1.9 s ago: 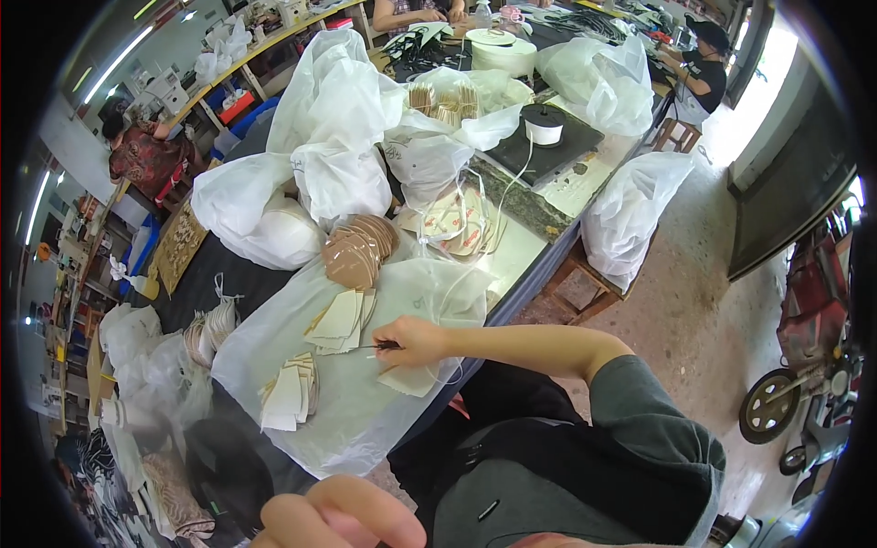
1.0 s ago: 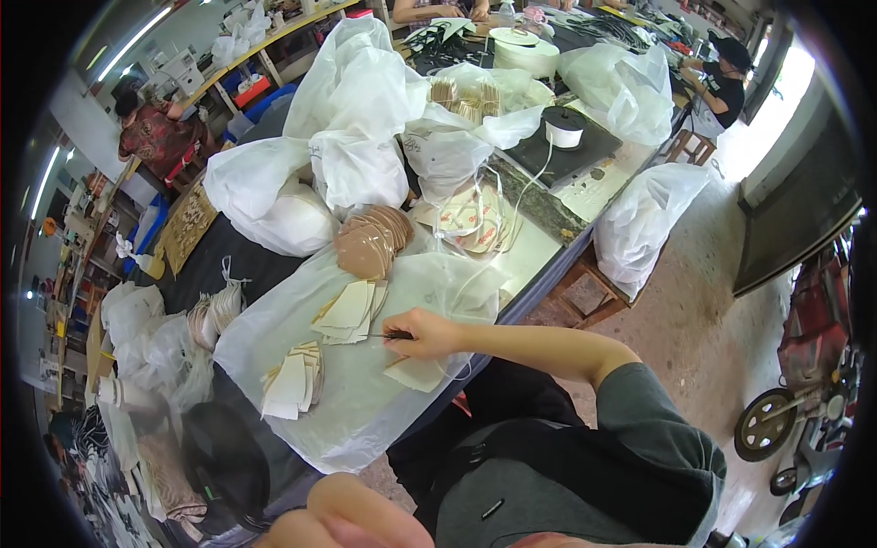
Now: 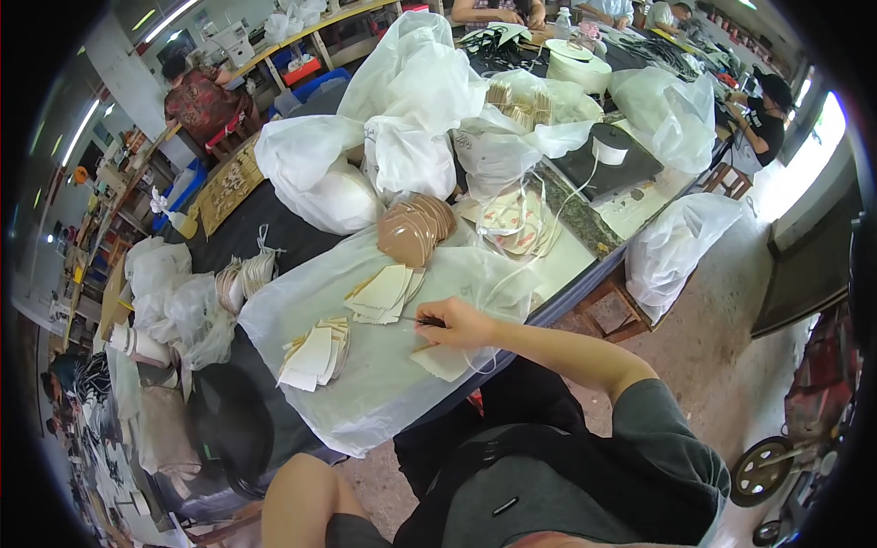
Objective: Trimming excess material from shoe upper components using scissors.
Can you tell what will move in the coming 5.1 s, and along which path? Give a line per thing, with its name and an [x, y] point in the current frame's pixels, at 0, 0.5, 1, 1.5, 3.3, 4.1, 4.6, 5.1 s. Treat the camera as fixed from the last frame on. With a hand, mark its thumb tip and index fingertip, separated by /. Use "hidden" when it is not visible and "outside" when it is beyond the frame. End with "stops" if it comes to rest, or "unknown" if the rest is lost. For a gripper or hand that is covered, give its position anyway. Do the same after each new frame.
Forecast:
small dark thread snips: [426, 321] [422, 334] [420, 353] [423, 318] [420, 332] [417, 334] [444, 317] [446, 325]
right hand: [420, 331]/[421, 329] [412, 346]/[410, 344] [413, 366]/[413, 363] [418, 336]/[419, 336] [430, 346]/[435, 347] [428, 348]/[434, 348] [457, 333]/[467, 334] [458, 337]/[469, 335]

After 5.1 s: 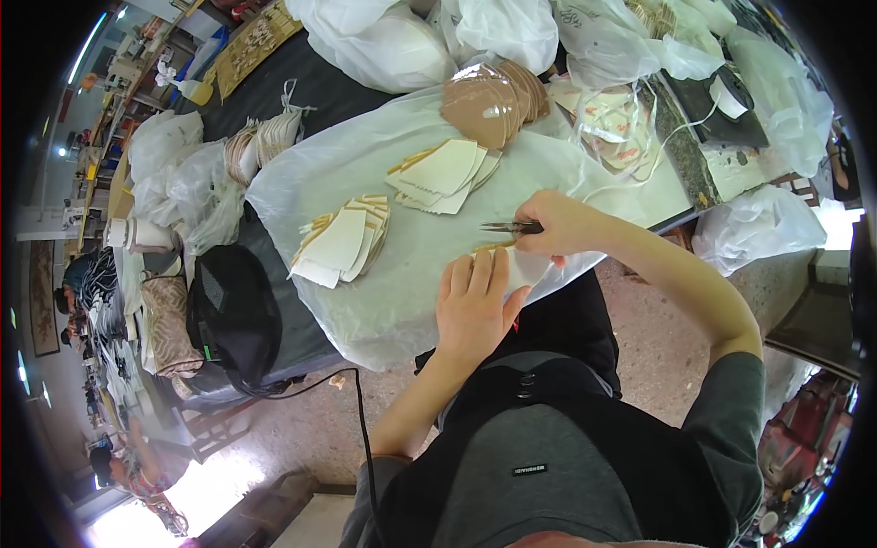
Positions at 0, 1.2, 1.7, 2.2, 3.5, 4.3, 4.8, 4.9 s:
small dark thread snips: [513, 227] [557, 251] [553, 249] [590, 232] [526, 177] [474, 230] [507, 214] [506, 216]
narrow white tape strip: [619, 188] [593, 177] [647, 256] [660, 237] [662, 192] [651, 187] stops
cream shoe upper piece: [515, 267] [511, 263] [511, 265] [467, 252] [329, 247] stops
cream shoe upper piece: hidden hidden hidden [442, 170] [507, 245] [502, 263] [508, 257] [509, 257]
left hand: [522, 288]/[501, 250] [537, 282]/[518, 247] [539, 280]/[518, 247] [474, 278]/[457, 246] [516, 282]/[521, 260] [484, 283]/[472, 258] [488, 276]/[474, 245] [486, 276]/[474, 246]
right hand: [526, 246]/[538, 247] [558, 262]/[574, 248] [546, 253]/[567, 249] [567, 245]/[591, 209] [513, 204]/[508, 207] [478, 243]/[488, 245] [510, 228]/[525, 231] [510, 231]/[524, 233]

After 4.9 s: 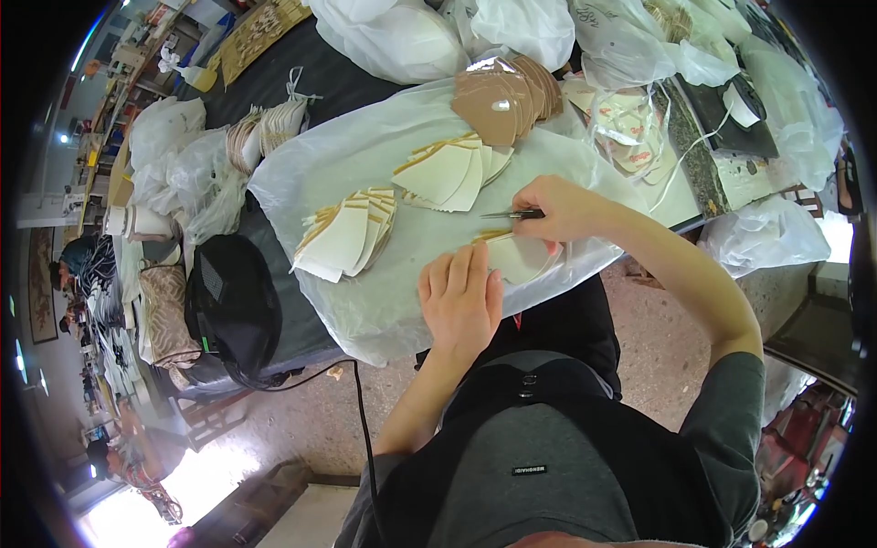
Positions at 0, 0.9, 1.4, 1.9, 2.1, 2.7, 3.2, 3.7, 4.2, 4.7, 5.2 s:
small dark thread snips: [515, 214] [535, 209] [528, 205] [557, 241] [541, 236] [544, 225] [536, 220] [525, 228] [558, 257] [565, 305] [562, 301]
cream shoe upper piece: [517, 256] [527, 250] [528, 249] [522, 258] [521, 260] [524, 263] [526, 264] [526, 267] [532, 267] [518, 260] [518, 252]
left hand: [493, 274]/[482, 244] [519, 272]/[519, 234] [524, 272]/[528, 232] [517, 286]/[516, 254] [517, 286]/[515, 254] [514, 287]/[512, 254] [516, 290]/[514, 257] [518, 290]/[516, 254] [519, 287]/[524, 247] [517, 289]/[513, 270] [499, 268]/[501, 259]
right hand: [519, 230]/[533, 232] [542, 220]/[554, 225] [533, 210]/[543, 204] [557, 246]/[573, 239] [544, 241]/[561, 236] [543, 239]/[550, 222] [540, 239]/[550, 238] [534, 238]/[540, 232] [573, 255]/[538, 237] [574, 300]/[551, 257] [573, 294]/[551, 251]

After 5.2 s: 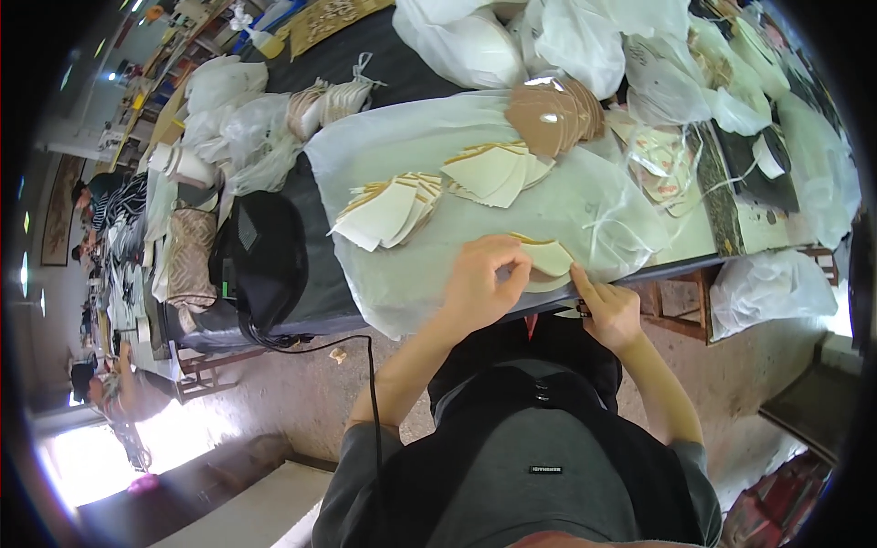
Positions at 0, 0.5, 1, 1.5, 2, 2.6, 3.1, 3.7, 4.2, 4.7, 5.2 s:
small dark thread snips: [575, 311] [624, 256] [543, 215] [610, 229] [540, 225] [516, 238] [541, 229] [551, 235] [571, 226] [568, 220] [600, 250]
cream shoe upper piece: [543, 255] [372, 204] stops
cream shoe upper piece: [547, 281] [529, 252] [538, 257] [543, 256] [541, 265] [538, 272] [547, 269] [551, 268] [556, 263] [555, 264] [549, 268]
left hand: [523, 266]/[526, 259] [371, 253]/[361, 234] [550, 307]/[558, 269] [500, 292]/[500, 276] [534, 307]/[539, 278] [518, 287]/[512, 262] [525, 280]/[522, 249] [538, 282]/[530, 247] [548, 280]/[549, 246] [545, 277]/[563, 240] [540, 295]/[552, 249]
right hand: [586, 307]/[573, 261] [607, 247]/[599, 228] [539, 224]/[541, 218] [582, 242]/[585, 233] [535, 242]/[534, 240] [521, 250]/[528, 254] [542, 239]/[557, 249] [557, 247]/[565, 250] [572, 243]/[582, 247] [576, 236]/[588, 240] [590, 253]/[607, 242]

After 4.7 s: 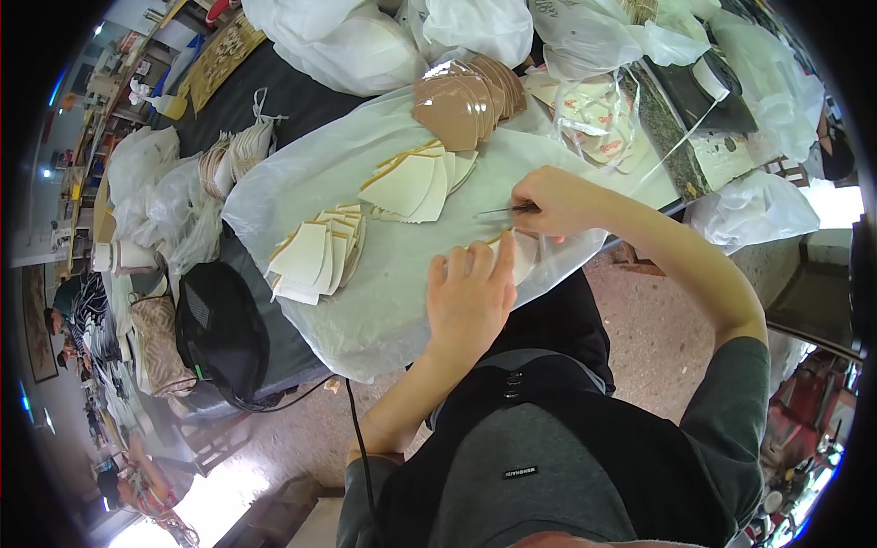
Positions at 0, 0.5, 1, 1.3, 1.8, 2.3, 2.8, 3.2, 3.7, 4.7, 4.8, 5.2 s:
small dark thread snips: [513, 208] [553, 237] [529, 239] [529, 236] [616, 223] [615, 212] [544, 192] [486, 146] [667, 170] [657, 181] [654, 183] [674, 168]
narrow white tape strip: [658, 164] [657, 171] [655, 175] [658, 165] [662, 167] [666, 166] [668, 187] [668, 187] [654, 231] [729, 210] [734, 220] [706, 193]
cream shoe upper piece: [510, 258] [504, 264] [501, 267] [499, 267] [289, 243] [298, 253] stops
cream shoe upper piece: hidden hidden hidden [399, 186] [399, 186] [420, 170] [415, 176] [436, 201] [459, 242] [456, 256] stops
left hand: [501, 277]/[510, 235] [502, 294]/[501, 247] [494, 293]/[497, 252] [487, 295]/[489, 254] [305, 281]/[288, 249] [404, 191]/[391, 181] [401, 169]/[396, 166] [432, 243]/[428, 209] [481, 291]/[478, 257] [467, 341]/[470, 327] [473, 338]/[475, 324] [512, 354]/[516, 339]
right hand: [524, 224]/[539, 224] [542, 244]/[559, 226] [530, 245]/[551, 239] [527, 237]/[545, 235] [600, 213]/[597, 203] [604, 213]/[602, 199] [501, 190]/[483, 189] [464, 153]/[451, 148] [669, 175]/[663, 162] [637, 176]/[645, 191] [630, 179]/[635, 193] [675, 194]/[664, 180]

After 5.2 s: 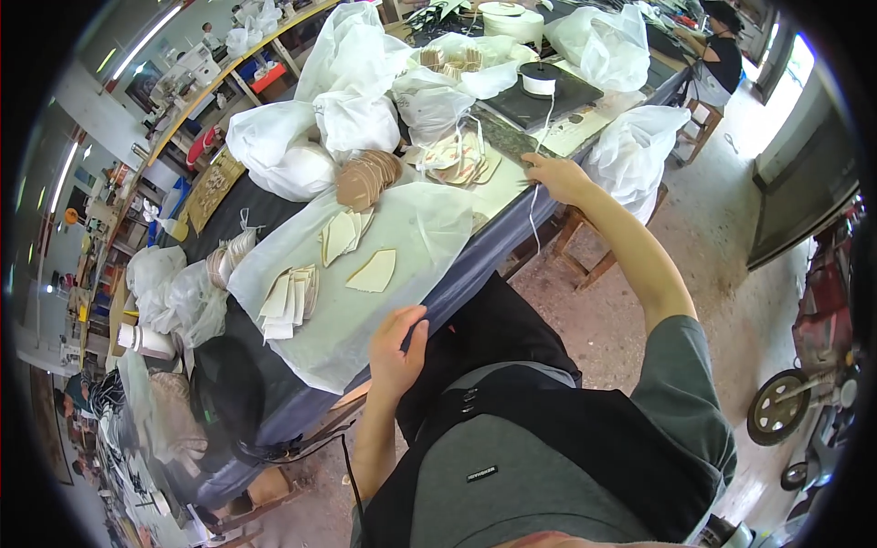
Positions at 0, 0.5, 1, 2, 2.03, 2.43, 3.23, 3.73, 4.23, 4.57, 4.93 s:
small dark thread snips: [532, 164] [427, 320] [484, 282] [387, 240] [387, 241] [382, 261] [392, 246] [394, 253] [404, 246] [405, 246] [398, 249]
narrow white tape strip: [537, 158] [525, 166] [471, 202] [382, 189] [384, 189] [389, 186] [405, 173] [415, 167] [418, 161] stops
cream shoe upper piece: [373, 271] [373, 271] [373, 271] [390, 276] [390, 276] [393, 284] [396, 278] stops
left hand: [424, 324]/[423, 313] [433, 311]/[439, 313] [450, 331]/[449, 333] [407, 315]/[388, 291] [406, 315]/[386, 291] [398, 313]/[384, 292] [391, 299]/[370, 282] [398, 295]/[376, 276] [409, 292]/[394, 266] stops
right hand: [543, 182]/[530, 178] [448, 308]/[443, 301] [466, 288]/[456, 282] [383, 261]/[391, 263] [382, 262]/[391, 263] [379, 277]/[389, 276] [395, 262]/[405, 262] [400, 264]/[410, 261] [408, 256]/[421, 250] [410, 252]/[419, 247] [407, 250]/[414, 244]

